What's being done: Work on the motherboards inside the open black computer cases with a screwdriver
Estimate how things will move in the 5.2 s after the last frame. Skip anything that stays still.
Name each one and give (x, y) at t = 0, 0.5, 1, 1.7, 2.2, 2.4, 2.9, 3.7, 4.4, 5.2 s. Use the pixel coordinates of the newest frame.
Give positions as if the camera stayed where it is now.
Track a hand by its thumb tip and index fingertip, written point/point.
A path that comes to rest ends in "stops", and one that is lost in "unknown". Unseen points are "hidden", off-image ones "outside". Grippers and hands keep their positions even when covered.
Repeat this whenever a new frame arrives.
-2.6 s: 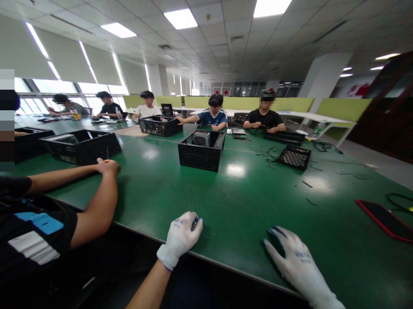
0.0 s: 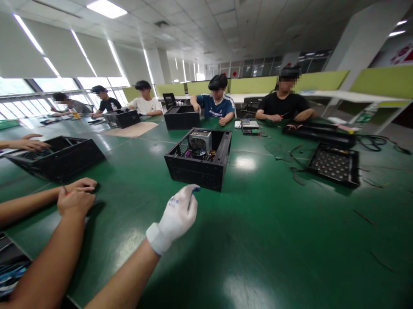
black computer case with dark motherboard: (199, 159) (199, 158) (201, 188) (226, 301) outside outside outside (234, 290) outside outside
CPU fan with yellow logo: hidden hidden (201, 181) (201, 181) (210, 249) (211, 244) (233, 243) hidden hidden hidden
left hand: (193, 196)/(198, 187) (207, 167)/(196, 158) (213, 212)/(202, 203) outside unknown

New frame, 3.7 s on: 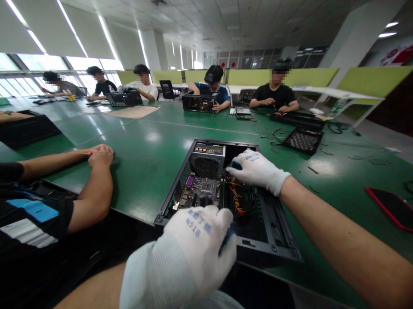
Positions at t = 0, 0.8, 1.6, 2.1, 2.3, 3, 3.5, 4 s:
black computer case with dark motherboard: (223, 199) (236, 200) (236, 202) (235, 202) stops
left hand: (232, 232)/(229, 218) (208, 191)/(215, 181) (208, 187)/(211, 186) (208, 189)/(210, 183) stops
right hand: (227, 169)/(236, 167) (236, 168)/(239, 171) stops

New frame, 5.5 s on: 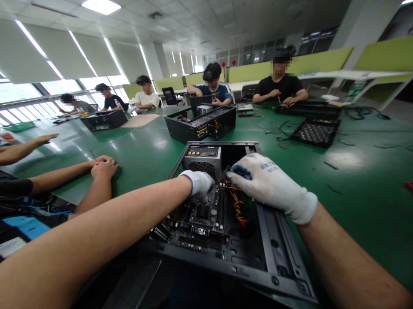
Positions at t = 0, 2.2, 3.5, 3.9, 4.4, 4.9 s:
black computer case with dark motherboard: (223, 219) (98, 162) stops
black computer case with blue motherboard: (201, 124) hidden (208, 179) (227, 192) (236, 223) (230, 221)
left hand: (204, 201)/(210, 191) (177, 217)/(180, 219) (177, 198)/(177, 182) (187, 217)/(183, 209) (188, 301)/(177, 285) (199, 299)/(177, 287)

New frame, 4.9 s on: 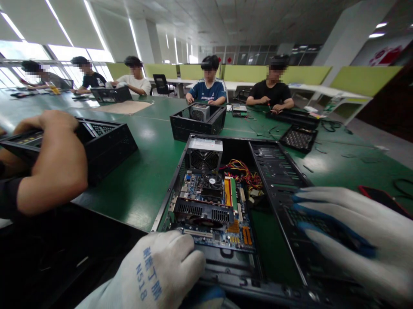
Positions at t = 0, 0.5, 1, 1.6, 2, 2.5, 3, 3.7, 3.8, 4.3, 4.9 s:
black computer case with blue motherboard: (244, 213) (245, 217) (242, 218) (245, 219) (247, 219) (251, 218) (250, 215) stops
square black CPU fan with white label: (212, 184) (213, 183) (233, 180) (239, 180) stops
left hand: (213, 280)/(191, 271) (212, 277)/(198, 271) (212, 279)/(196, 273) (210, 275)/(202, 266) (217, 197)/(215, 193) (217, 196)/(216, 189) (213, 195)/(217, 186) (217, 191)/(218, 184) (216, 192)/(217, 185) stops
right hand: (326, 250)/(312, 222) (214, 194)/(215, 175) (234, 190)/(235, 175) (234, 179)/(238, 170) (266, 167)/(264, 155) (269, 167)/(264, 154) (269, 172)/(263, 156) (268, 174)/(262, 159) stops

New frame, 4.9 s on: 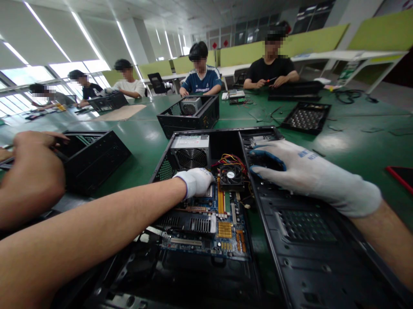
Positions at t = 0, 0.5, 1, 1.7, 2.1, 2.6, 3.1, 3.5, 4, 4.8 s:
black computer case with blue motherboard: (237, 219) (237, 219) (237, 219) (236, 219) (237, 220) (237, 218) (236, 215) (230, 212) (140, 194) (69, 162)
left hand: (208, 195)/(209, 188) (208, 195)/(210, 188) (209, 196)/(209, 188) (209, 197)/(209, 187) (208, 197)/(209, 187) (206, 198)/(212, 182) (220, 190)/(210, 181) (178, 229)/(183, 224) (44, 137)/(70, 137) (173, 220)/(177, 216)
right hand: (255, 173)/(247, 153) (255, 173)/(247, 154) (255, 173)/(247, 155) (254, 174)/(247, 155) (254, 173)/(248, 155) (254, 168)/(250, 150) (294, 158)/(288, 148) (278, 164)/(269, 157) unknown

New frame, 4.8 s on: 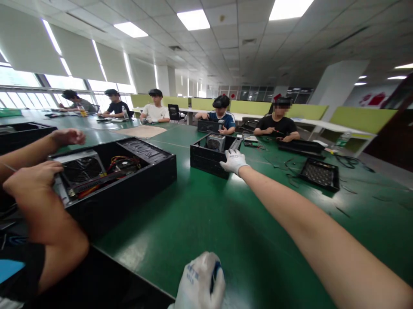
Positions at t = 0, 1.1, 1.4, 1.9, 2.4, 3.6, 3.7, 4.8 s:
black computer case with brown motherboard: (216, 154) (239, 205) (267, 232) (286, 269) (288, 275) (302, 283) stops
round CPU fan with red logo: hidden (280, 252) (280, 252) (280, 252) (280, 252) (285, 234) (285, 230) hidden
left hand: (217, 270)/(221, 265) (221, 268)/(223, 265) (267, 280)/(262, 273) outside outside outside outside outside
right hand: (221, 161)/(224, 154) (280, 244)/(278, 224) outside/(333, 291) outside outside (292, 255)/(289, 249) (294, 250)/(291, 245) (276, 217)/(283, 212)

